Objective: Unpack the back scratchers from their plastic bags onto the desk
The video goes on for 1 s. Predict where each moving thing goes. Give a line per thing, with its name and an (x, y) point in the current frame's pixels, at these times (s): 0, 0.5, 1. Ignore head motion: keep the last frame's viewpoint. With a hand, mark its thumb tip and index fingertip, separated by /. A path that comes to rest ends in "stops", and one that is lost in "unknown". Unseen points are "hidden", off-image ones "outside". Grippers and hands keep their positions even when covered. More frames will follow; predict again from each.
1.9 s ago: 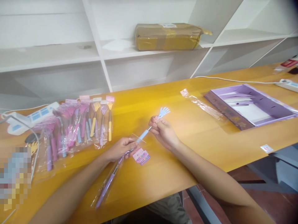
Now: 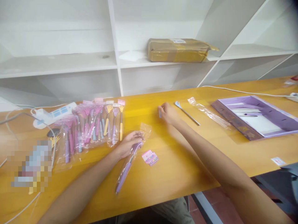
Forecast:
purple back scratcher: (129, 163) (144, 139) (149, 141)
purple handle grip: (122, 182) (134, 153) (136, 155)
clear plastic bag: (132, 158) (151, 131) (161, 125)
left hand: (143, 140)/(142, 134) (145, 142)/(145, 144) (147, 146)/(148, 149)
right hand: (159, 106)/(161, 111) (159, 121)/(162, 131) (176, 111)/(175, 121)

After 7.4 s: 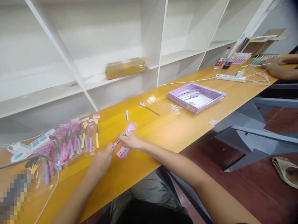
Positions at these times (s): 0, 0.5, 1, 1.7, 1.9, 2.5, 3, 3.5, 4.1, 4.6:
purple back scratcher: (125, 134) (150, 101) (148, 106) (147, 112) stops
purple handle grip: (115, 146) (104, 132) (135, 116) stops
yellow back scratcher: (97, 129) (97, 129) (97, 129) (99, 131) (110, 137) (98, 160) (97, 160) (99, 160) (92, 154) (92, 155)
yellow handle grip: (97, 141) (97, 141) (97, 141) (96, 151) (94, 157) (83, 185) (82, 184) (83, 184) (80, 176) (78, 180)
clear plastic bag: (97, 133) (97, 133) (97, 133) (97, 131) (107, 134) (94, 157) (93, 154) (93, 150) (91, 141) (88, 142)
pink paper label: (96, 116) (96, 116) (96, 116) (102, 117) (120, 124) (115, 140) (114, 140) (116, 141) (124, 153) (127, 155)
left hand: (113, 148)/(113, 152) (106, 132)/(106, 131) (115, 129)/(114, 123) (99, 135)/(98, 129) (104, 149)/(109, 140) (111, 148)/(116, 144) (110, 148)/(116, 145) (111, 149)/(117, 144) (101, 148)/(107, 146) (102, 146)/(108, 145)
right hand: (118, 137)/(125, 141) (146, 101)/(149, 104) unknown

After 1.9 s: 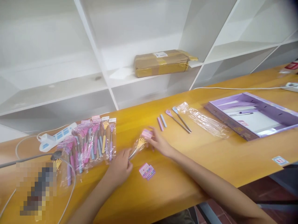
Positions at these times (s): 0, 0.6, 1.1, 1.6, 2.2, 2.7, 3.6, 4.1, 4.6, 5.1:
yellow back scratcher: (136, 150) (122, 177) (122, 177) (123, 177) (115, 166) (116, 168) (136, 159) (140, 157) (137, 150) (148, 156)
yellow handle grip: (115, 167) (107, 205) (106, 204) (107, 203) (105, 187) (103, 195) (121, 182) (127, 183) (126, 178) (137, 172)
clear plastic bag: (136, 150) (121, 181) (121, 180) (122, 181) (116, 167) (116, 172) (139, 154) (214, 102) (202, 117) (205, 122)
pink paper label: (147, 134) (139, 152) (139, 153) (141, 154) (148, 170) (151, 174) stops
left hand: (127, 161)/(132, 150) (136, 165)/(139, 156) (137, 166)/(140, 158) (138, 167)/(140, 157) (124, 161)/(128, 156) (126, 159)/(130, 155) (131, 173)/(137, 172) (136, 175)/(139, 174) (133, 166)/(136, 169) (139, 172)/(139, 177)
right hand: (145, 137)/(147, 130) (144, 147)/(141, 144) (146, 147)/(146, 146) (142, 152)/(145, 153) (151, 170)/(150, 168) (144, 156)/(147, 158) (152, 134)/(153, 142) (191, 109)/(190, 110) (191, 103)/(200, 109) (139, 170)/(147, 174)

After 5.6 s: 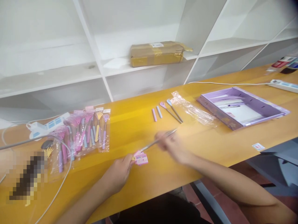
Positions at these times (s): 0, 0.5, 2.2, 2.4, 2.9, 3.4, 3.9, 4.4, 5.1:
yellow back scratcher: (161, 139) (176, 110) (168, 116) stops
yellow handle grip: (133, 159) (135, 129) (160, 116) stops
yellow back scratcher: (99, 121) (99, 121) (131, 140) (135, 166) (128, 167) (123, 164) (128, 169) (137, 159) (137, 145)
yellow handle grip: (97, 134) (97, 134) (114, 163) (133, 197) (117, 195) (114, 191) (116, 197) (123, 182) (128, 173)
clear plastic bag: (98, 125) (98, 125) (128, 146) (134, 171) (126, 173) (122, 167) (127, 167) (165, 132) (190, 109)
pink and white paper label: (99, 109) (99, 109) (148, 126) (138, 135) (140, 142) (142, 152) (137, 151) stops
left hand: (132, 160)/(128, 168) (139, 134)/(136, 124) (125, 145)/(129, 139) (137, 150)/(144, 159) (136, 157)/(141, 147) (128, 152)/(132, 154) (135, 163)/(139, 171) (137, 176)/(140, 173) (134, 160)/(141, 160)
right hand: (159, 129)/(169, 141) (175, 114)/(179, 114) (145, 133)/(144, 124) (137, 139)/(139, 137) (144, 133)/(141, 137) (141, 145)/(143, 144) (140, 137)/(138, 141) unknown

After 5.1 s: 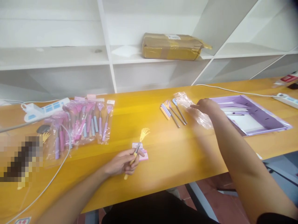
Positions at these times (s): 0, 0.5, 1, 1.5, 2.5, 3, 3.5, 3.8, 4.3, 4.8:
yellow back scratcher: (141, 140) (158, 164) (178, 168) (192, 104) (173, 111) (176, 113) stops
yellow handle grip: (130, 168) (138, 164) (145, 168) (147, 131) (171, 118) stops
purple back scratcher: (107, 123) (107, 123) (107, 123) (107, 123) (108, 121) (129, 143) (126, 166) (120, 164) (121, 165) (118, 163)
clear plastic bag: (107, 121) (107, 121) (107, 121) (107, 121) (108, 120) (129, 139) (127, 162) (126, 157) (125, 158) (125, 153)
pink and white paper label: (111, 102) (111, 102) (111, 102) (111, 102) (111, 102) (133, 107) (145, 132) (144, 132) (145, 136) (154, 123)
left hand: (136, 155)/(143, 156) (141, 165)/(140, 169) (143, 171)/(136, 175) (151, 135)/(147, 123) (112, 121)/(106, 116) (132, 137)/(135, 132) (139, 152)/(137, 138) (135, 153)/(136, 135) (136, 158)/(139, 138) (131, 155)/(139, 143)
right hand: (191, 105)/(196, 106) (141, 165)/(140, 175) (166, 165)/(178, 178) (184, 106)/(193, 110) (177, 111)/(178, 110) (153, 126)/(151, 126) (145, 131)/(146, 127) (155, 130)/(153, 130) (152, 133)/(152, 134) (156, 122)/(153, 127)

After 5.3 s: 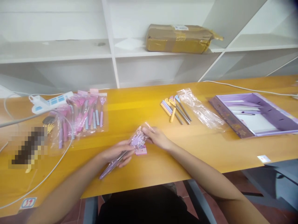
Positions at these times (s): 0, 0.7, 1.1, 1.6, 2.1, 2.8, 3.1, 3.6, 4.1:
blue back scratcher: (183, 108) (183, 108) (183, 108) (183, 108) (183, 108) (183, 108) (177, 101) (172, 103) (174, 108)
purple back scratcher: (180, 110) (180, 110) (180, 110) (180, 110) (180, 110) (180, 110) (173, 101) (169, 103) (171, 107)
yellow back scratcher: (178, 110) (178, 110) (178, 110) hidden hidden hidden (168, 106) (163, 104) hidden
yellow handle grip: (173, 115) (173, 115) (173, 115) (160, 110) (154, 109) (147, 109) (142, 111) stops
purple back scratcher: (121, 157) (142, 145) (137, 141) (136, 141) stops
clear plastic bag: (128, 150) (246, 61) (201, 110) stops
pink and white paper label: (147, 128) (138, 142) stops
left hand: (135, 147)/(136, 149) (137, 155)/(140, 159) (135, 148)/(137, 153) stops
right hand: (144, 127)/(147, 136) (216, 84)/(219, 86) (203, 91)/(201, 94) (171, 110)/(174, 115) (155, 109)/(157, 100) (149, 105)/(152, 97) (165, 111)/(172, 99) (156, 110)/(164, 101) (147, 111)/(147, 101)

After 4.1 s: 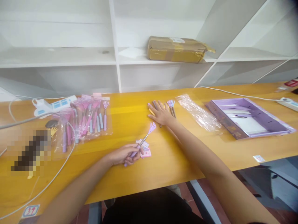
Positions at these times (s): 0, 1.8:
purple back scratcher: (141, 144) (172, 156)
left hand: (141, 150)/(141, 153) (152, 162)/(147, 165)
right hand: (149, 115)/(149, 105) (160, 149)/(171, 163)

